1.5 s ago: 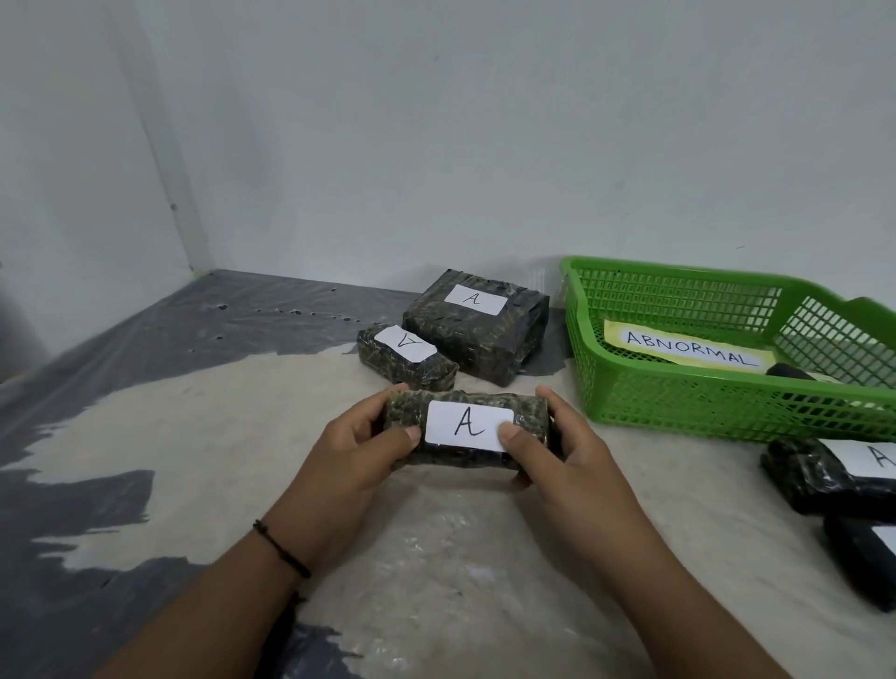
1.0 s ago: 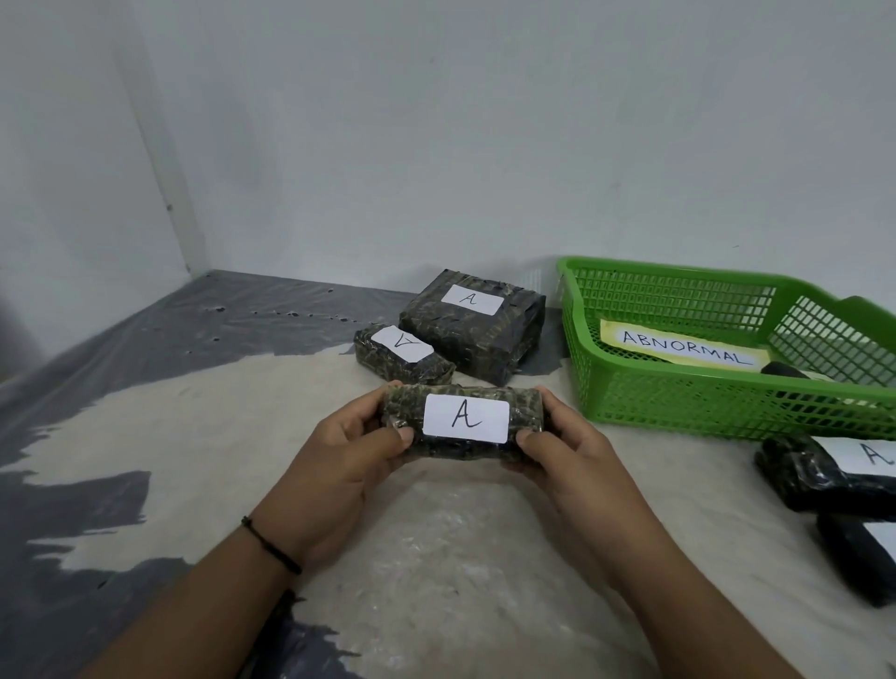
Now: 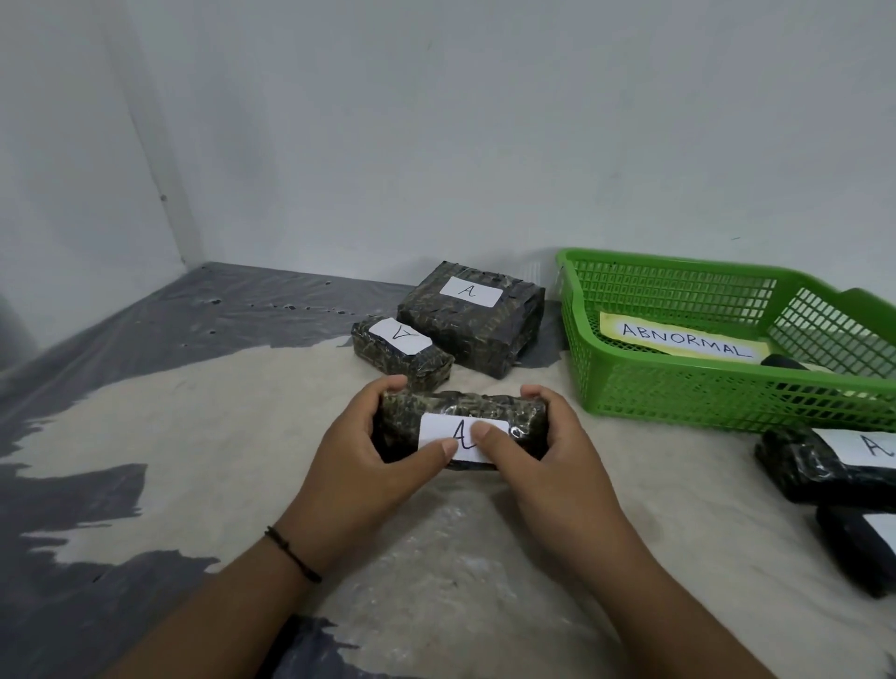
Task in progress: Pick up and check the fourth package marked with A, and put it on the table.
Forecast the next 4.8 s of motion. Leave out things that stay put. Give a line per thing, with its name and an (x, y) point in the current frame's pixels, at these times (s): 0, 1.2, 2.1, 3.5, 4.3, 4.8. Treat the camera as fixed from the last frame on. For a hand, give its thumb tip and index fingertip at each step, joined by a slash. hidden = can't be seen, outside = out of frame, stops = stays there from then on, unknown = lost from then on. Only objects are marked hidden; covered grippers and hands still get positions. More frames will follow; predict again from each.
left hand: (456, 443)/(419, 379) (404, 414)/(410, 388) (427, 419)/(417, 414) (429, 429)/(420, 383) (450, 443)/(416, 370) (445, 434)/(412, 363)
right hand: (475, 429)/(502, 392) (502, 406)/(505, 379) (507, 413)/(494, 389) (493, 421)/(532, 359) (470, 438)/(526, 365) (518, 408)/(513, 392)

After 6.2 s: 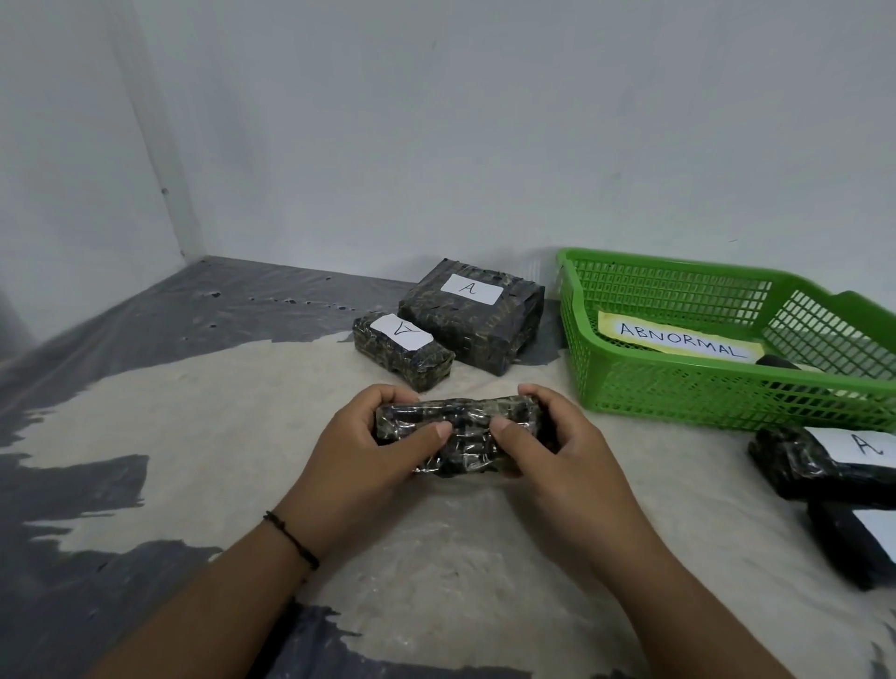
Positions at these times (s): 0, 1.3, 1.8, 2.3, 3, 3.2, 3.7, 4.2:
small dark wrapped package labeled A: (459, 433) (453, 418) (457, 421) (469, 415) (465, 425) stops
left hand: (452, 428)/(428, 407) (445, 436)/(419, 397) (461, 443)/(425, 389) (436, 438)/(430, 378) (450, 445)/(433, 393) (445, 440)/(434, 395) (449, 430)/(430, 409) (440, 429)/(422, 403)
right hand: (495, 417)/(501, 394) (484, 426)/(507, 371) (464, 431)/(520, 365) (505, 401)/(511, 379) (467, 437)/(528, 359) (466, 436)/(533, 355) (470, 427)/(524, 362) (501, 406)/(519, 365)

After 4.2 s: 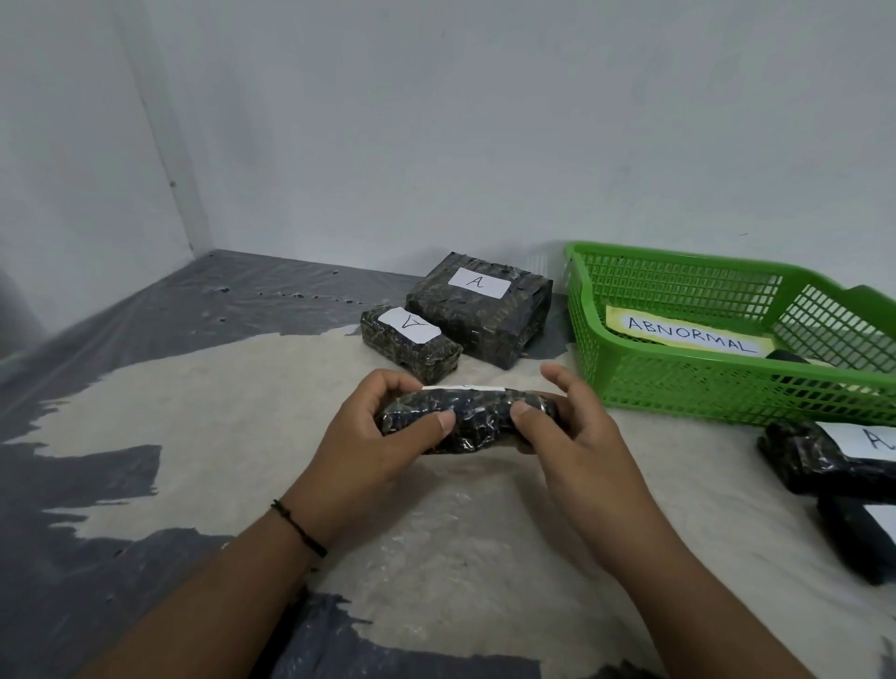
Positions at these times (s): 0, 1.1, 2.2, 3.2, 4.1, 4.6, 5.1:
small dark wrapped package labeled A: (472, 419) (463, 403) (472, 410) (470, 402) (485, 396) (475, 413) (470, 420)
left hand: (450, 420)/(431, 396) (443, 412)/(426, 380) (458, 428)/(466, 376) (452, 406)/(455, 370) (461, 410)/(471, 359) (465, 426)/(472, 380) (445, 417)/(469, 390)
right hand: (510, 398)/(528, 358) (498, 397)/(492, 374) (475, 426)/(482, 373) (473, 442)/(485, 367) (465, 445)/(497, 347) (478, 423)/(485, 360) (491, 423)/(474, 373)

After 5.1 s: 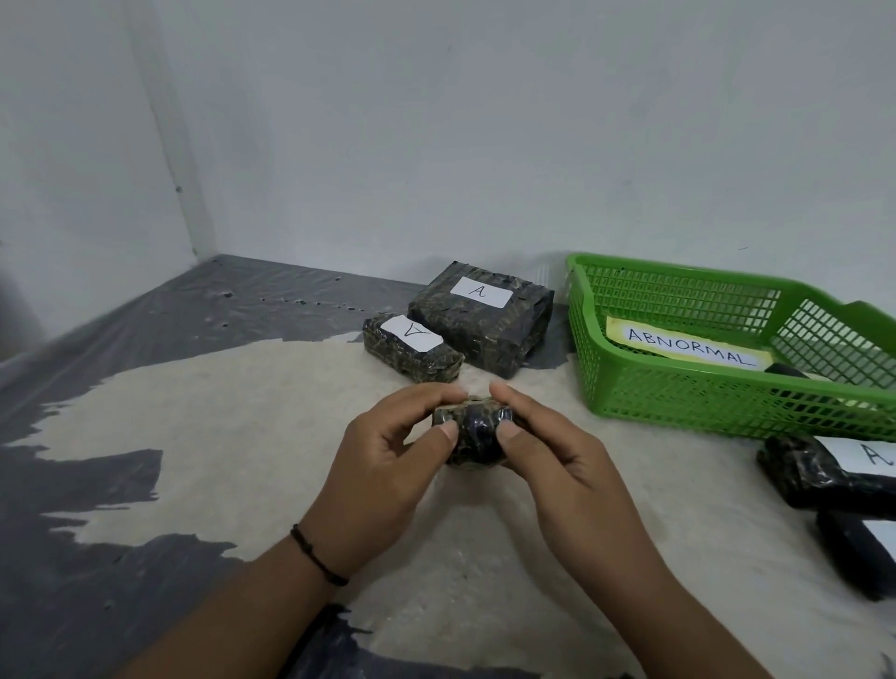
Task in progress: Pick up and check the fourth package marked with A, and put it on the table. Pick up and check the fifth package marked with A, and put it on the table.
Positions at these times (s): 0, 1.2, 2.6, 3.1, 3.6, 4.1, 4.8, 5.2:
small dark wrapped package labeled A: (475, 430) (468, 405) outside (883, 594) outside stops
small dark wrapped package labeled A: (412, 347) (412, 347) (412, 347) (412, 347) (412, 347) (413, 348) (438, 350) (524, 414)
left hand: (449, 427)/(472, 399) (437, 385)/(459, 375) (647, 532)/(639, 491) (653, 535)/(658, 514) (555, 449)/(561, 439) (440, 369)/(419, 335) (448, 390)/(430, 329) (510, 464)/(518, 391)
right hand: (494, 433)/(478, 383) (488, 446)/(515, 346) outside outside (701, 527)/(666, 465) (537, 481)/(537, 476) (542, 416)/(541, 397) (564, 393)/(527, 403)

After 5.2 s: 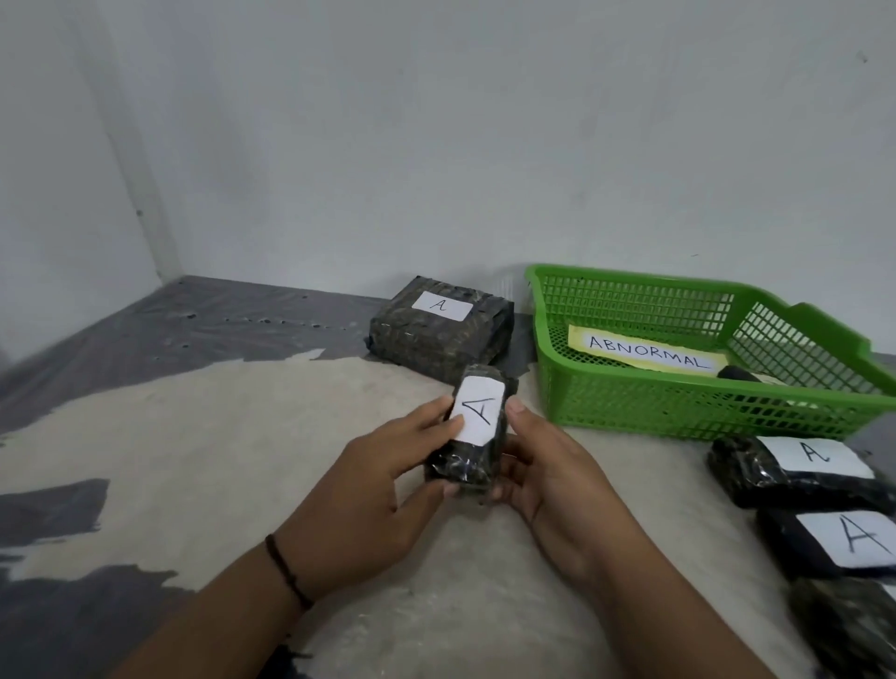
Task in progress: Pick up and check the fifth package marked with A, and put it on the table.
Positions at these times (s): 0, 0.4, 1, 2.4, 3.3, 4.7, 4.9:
small dark wrapped package labeled A: (475, 427) (484, 415) (449, 437) (446, 435) (457, 441) (442, 423) (443, 429)
left hand: (453, 478)/(462, 405) (460, 441)/(441, 414) (409, 429)/(418, 414) (424, 437)/(416, 410) (425, 422)/(415, 403) (409, 433)/(406, 395) (428, 440)/(395, 384)
right hand: (503, 406)/(478, 415) (485, 427)/(502, 395) (492, 421)/(489, 400) (470, 439)/(488, 394) (457, 439)/(500, 397) (494, 447)/(466, 406) (455, 449)/(468, 402)

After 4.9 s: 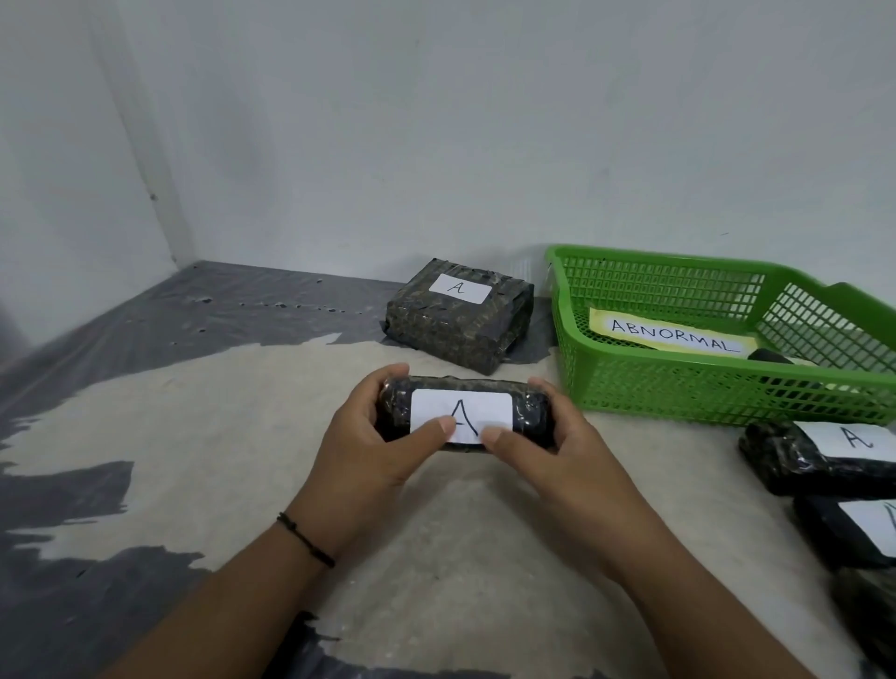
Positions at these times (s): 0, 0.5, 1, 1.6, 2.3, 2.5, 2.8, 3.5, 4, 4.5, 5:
small dark wrapped package labeled A: (465, 413) (468, 406) (474, 405) (487, 420) (472, 423) (468, 422) (463, 413) (478, 418) (484, 410) (480, 432) (484, 427)
left hand: (453, 423)/(417, 367) (464, 437)/(421, 377) (458, 432)/(437, 386) (437, 411)/(443, 389) (454, 423)/(437, 390) (467, 419)/(433, 388) (435, 403)/(430, 393) (443, 419)/(423, 364) (436, 409)/(442, 387) (442, 412)/(440, 416) (442, 424)/(447, 409)
right hand: (480, 433)/(493, 385) (494, 409)/(519, 367) (486, 423)/(511, 378) (497, 412)/(527, 384) (519, 397)/(512, 378) (508, 401)/(512, 378) (517, 410)/(505, 382) (484, 430)/(527, 367) (502, 419)/(523, 370) (481, 437)/(521, 373) (512, 403)/(523, 376)

